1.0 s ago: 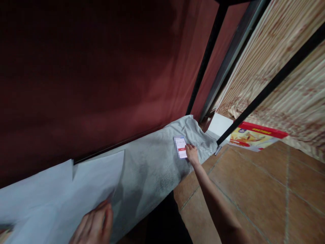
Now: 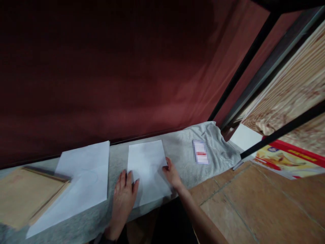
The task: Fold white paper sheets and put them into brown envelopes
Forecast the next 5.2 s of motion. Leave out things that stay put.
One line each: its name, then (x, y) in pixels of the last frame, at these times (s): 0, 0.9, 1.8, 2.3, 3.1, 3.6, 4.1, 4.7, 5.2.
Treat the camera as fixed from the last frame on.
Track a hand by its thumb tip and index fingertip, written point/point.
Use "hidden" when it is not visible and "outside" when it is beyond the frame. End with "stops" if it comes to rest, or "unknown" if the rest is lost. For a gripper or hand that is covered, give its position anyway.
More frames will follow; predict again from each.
left hand: (137, 181)/(132, 172) (134, 171)/(129, 160) (141, 169)/(136, 157) unknown
right hand: (163, 166)/(162, 159) (161, 161)/(164, 153) (152, 160)/(156, 150) (155, 180)/(158, 164) (151, 192)/(154, 176) (162, 187)/(164, 174) (156, 190)/(157, 177) (160, 184)/(158, 173) (150, 156)/(147, 151)

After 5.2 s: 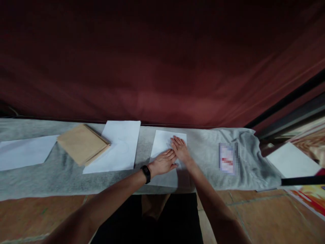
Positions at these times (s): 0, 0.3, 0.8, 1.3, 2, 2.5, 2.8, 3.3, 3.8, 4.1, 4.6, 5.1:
left hand: (177, 166)/(179, 157) (177, 174)/(182, 163) (173, 198)/(179, 183) (165, 203)/(175, 189) (165, 184)/(169, 175) (155, 156)/(156, 152) (155, 154)/(155, 153) (148, 150)/(149, 150) (165, 178)/(168, 165) (167, 179)/(170, 166) (162, 181)/(162, 164) (165, 166)/(166, 153)
right hand: (173, 145)/(171, 139) (173, 144)/(171, 138) (169, 159)/(166, 150) (178, 177)/(177, 165) (179, 189)/(177, 173) (181, 187)/(175, 175) (186, 185)/(175, 174) (182, 181)/(172, 171) (179, 182)/(173, 171) (165, 171)/(166, 159) (173, 173)/(175, 160) (172, 172)/(175, 160)

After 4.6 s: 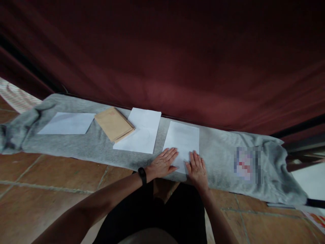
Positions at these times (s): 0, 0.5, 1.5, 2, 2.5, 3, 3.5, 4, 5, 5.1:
left hand: (177, 169)/(179, 154) (181, 157)/(183, 145) (179, 139)/(181, 131) (177, 132)/(177, 126) (173, 145)/(173, 134) (174, 164)/(179, 153) (165, 163)/(165, 151) (174, 171)/(178, 159) (179, 161)/(182, 150) (179, 161)/(182, 150)
right hand: (187, 164)/(191, 154) (187, 164)/(190, 154) (185, 138)/(187, 131) (189, 136)/(192, 130) (189, 152)/(193, 144) (176, 163)/(180, 153) (192, 170)/(198, 160) (179, 170)/(183, 159) (180, 160)/(183, 150) (182, 160)/(184, 151)

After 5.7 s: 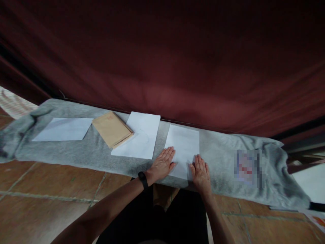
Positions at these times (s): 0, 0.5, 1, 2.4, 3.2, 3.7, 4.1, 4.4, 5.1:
left hand: (175, 164)/(175, 152) (182, 141)/(185, 133) (175, 134)/(173, 127) (169, 166)/(169, 154) (179, 180)/(182, 165) (169, 172)/(171, 159) (172, 167)/(174, 154) (182, 161)/(184, 149) (183, 150)/(184, 141)
right hand: (191, 167)/(195, 157) (185, 140)/(184, 134) (193, 136)/(196, 131) (186, 169)/(190, 159) (177, 170)/(180, 159) (185, 173)/(190, 162) (189, 174)/(194, 163) (189, 174)/(194, 163) (184, 166)/(187, 157)

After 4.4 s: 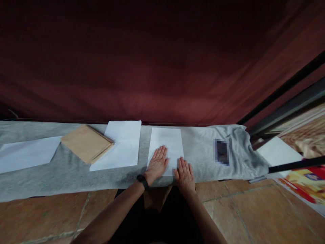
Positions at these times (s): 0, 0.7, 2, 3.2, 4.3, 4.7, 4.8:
left hand: (168, 160)/(168, 149) (168, 150)/(167, 141) (158, 138)/(154, 131) unknown
right hand: (176, 171)/(179, 160) (171, 165)/(172, 156) (170, 137)/(172, 131) (180, 165)/(181, 156) (180, 160)/(178, 160) (179, 157)/(178, 158) (179, 157)/(179, 157)

